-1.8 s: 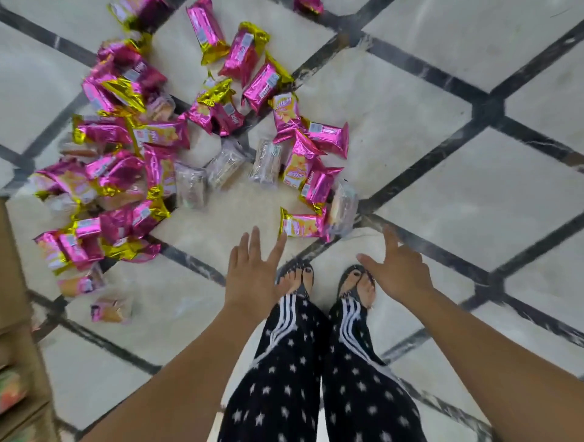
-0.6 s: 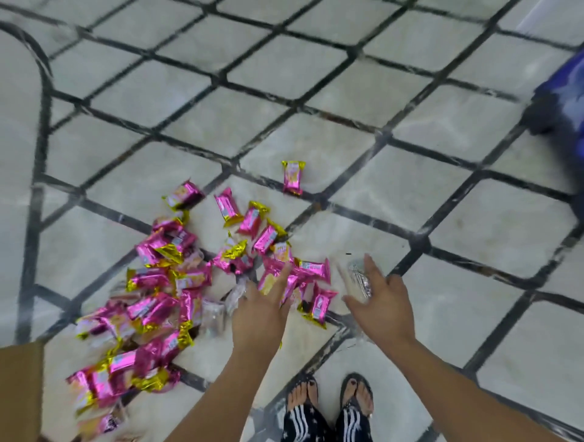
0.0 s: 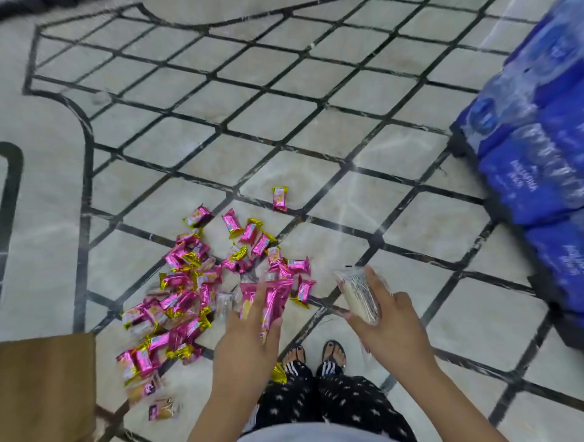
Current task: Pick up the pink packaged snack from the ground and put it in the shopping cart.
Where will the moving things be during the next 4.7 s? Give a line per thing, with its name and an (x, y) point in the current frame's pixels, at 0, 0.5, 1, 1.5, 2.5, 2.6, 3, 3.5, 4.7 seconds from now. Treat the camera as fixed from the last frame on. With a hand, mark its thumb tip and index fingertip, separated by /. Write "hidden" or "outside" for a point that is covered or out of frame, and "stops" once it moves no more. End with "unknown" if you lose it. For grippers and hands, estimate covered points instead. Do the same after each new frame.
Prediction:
pink and gold snack packet: (263, 308) (282, 300) (282, 327) outside hidden hidden hidden hidden hidden
clear-wrapped pastry: (360, 296) (393, 345) outside outside hidden hidden hidden hidden hidden
left hand: (284, 317)/(266, 279) (295, 312)/(295, 262) (286, 343)/(315, 299) outside unknown
right hand: (346, 307)/(373, 261) (374, 342)/(414, 301) outside outside unknown

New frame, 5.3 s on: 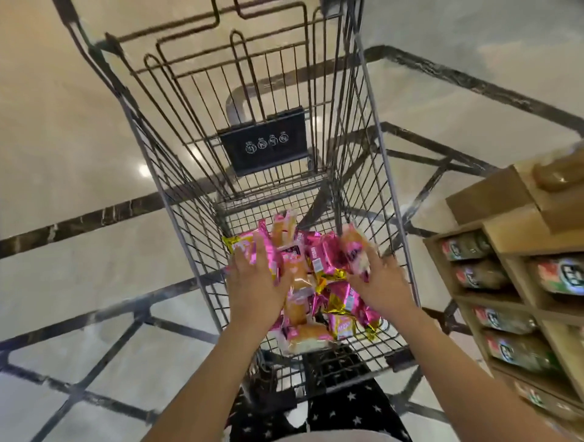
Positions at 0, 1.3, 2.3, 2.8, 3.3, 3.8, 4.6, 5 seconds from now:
pink and gold snack packet: (255, 251) (225, 339) hidden hidden hidden hidden hidden hidden
clear-wrapped pastry: (356, 254) (367, 368) hidden hidden hidden hidden hidden hidden
left hand: (292, 265)/(254, 231) outside outside outside outside unknown
right hand: (347, 275)/(368, 244) outside outside outside outside unknown

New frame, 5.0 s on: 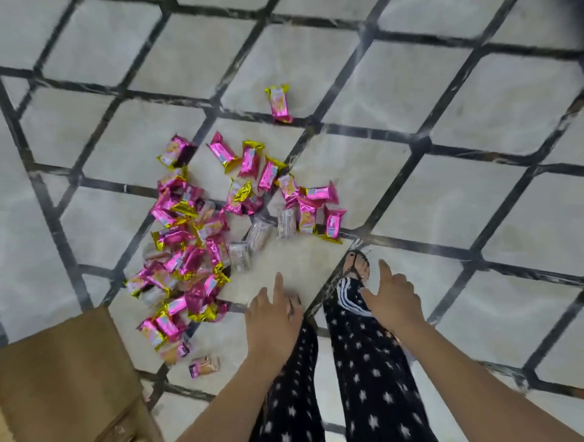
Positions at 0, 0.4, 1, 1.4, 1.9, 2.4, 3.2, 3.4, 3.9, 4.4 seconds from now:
pink and gold snack packet: (308, 215) (308, 215) (319, 205) (369, 126) (532, 80) (567, 170) outside outside outside outside
pink and gold snack packet: (333, 224) (333, 224) (350, 212) (421, 135) outside outside outside outside outside outside
left hand: (300, 301)/(277, 270) (317, 223)/(302, 203) (327, 211)/(322, 187) (379, 137)/(374, 90) outside (560, 260)/outside unknown
right hand: (362, 284)/(382, 257) (335, 220)/(348, 203) (346, 215)/(361, 197) (419, 139)/(447, 108) outside outside outside outside outside outside

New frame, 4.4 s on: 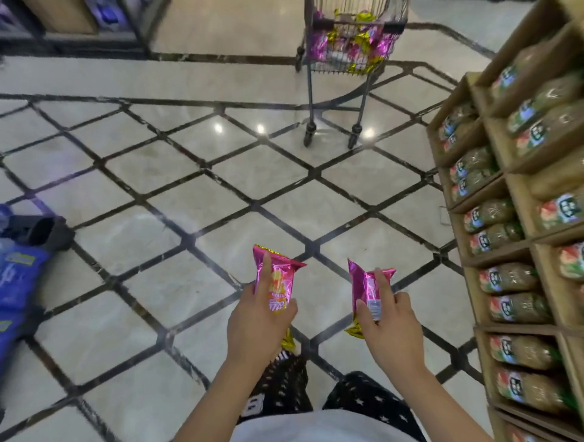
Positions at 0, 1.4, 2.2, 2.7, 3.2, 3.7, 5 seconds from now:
pink and gold snack packet: (277, 285) (335, 14) outside outside hidden hidden hidden
pink and gold snack packet: (369, 293) (394, 76) outside (370, 26) (370, 26) hidden hidden
left hand: (293, 296)/(263, 250) (344, 16)/outside outside outside outside (366, 39)/(381, 38) (380, 302)/(419, 319)
right hand: (359, 300)/(377, 268) (394, 26)/(408, 19) outside outside outside (381, 67)/(402, 84) (310, 347)/(297, 384)

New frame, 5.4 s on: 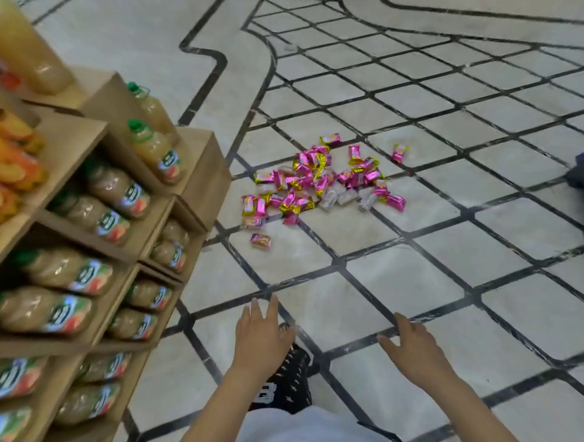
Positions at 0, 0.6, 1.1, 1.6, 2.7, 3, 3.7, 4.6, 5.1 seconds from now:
clear-wrapped pastry: (368, 200) (368, 200) (368, 200) (368, 200) (368, 200) (368, 200) (369, 124) (348, 172) (325, 306)
pink and gold snack packet: (393, 200) (393, 200) (393, 200) (393, 200) (393, 200) (393, 201) (409, 114) (374, 124) (310, 219)
left hand: (294, 320)/(270, 289) (349, 198)/(336, 177) (419, 132)/(403, 118) (422, 120)/(404, 109) (377, 199)/(367, 188) (374, 207)/(367, 192) (379, 131)/(366, 114) (360, 163)/(334, 162) (323, 278)/(308, 321)
right hand: (380, 333)/(397, 311) (409, 222)/(427, 217) (468, 145)/(476, 144) (467, 125)/(473, 122) (392, 199)/(391, 186) (391, 204)/(391, 191) (407, 116)/(409, 99) (371, 130)/(358, 101) (313, 228)/(278, 208)

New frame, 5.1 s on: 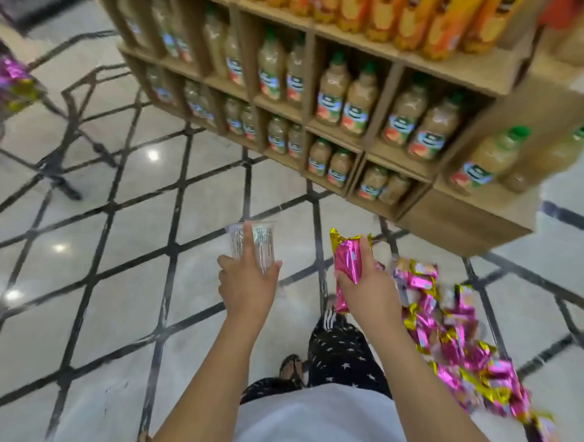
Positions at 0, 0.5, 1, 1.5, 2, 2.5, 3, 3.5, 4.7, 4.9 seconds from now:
clear-wrapped pastry: (253, 246) (182, 154) (66, 130) outside outside outside outside outside hidden hidden
pink and gold snack packet: (349, 264) (278, 124) (159, 91) (30, 42) outside outside outside outside hidden hidden
left hand: (279, 256)/(242, 219) (208, 154)/(161, 132) (91, 120)/(32, 113) outside outside outside outside outside (100, 56)/(126, 41) (125, 72)/(158, 59)
right hand: (338, 267)/(368, 231) (272, 128)/(281, 96) (154, 95)/(157, 68) (23, 46)/(32, 22) outside outside outside outside (101, 64)/(132, 85) (126, 90)/(149, 119)

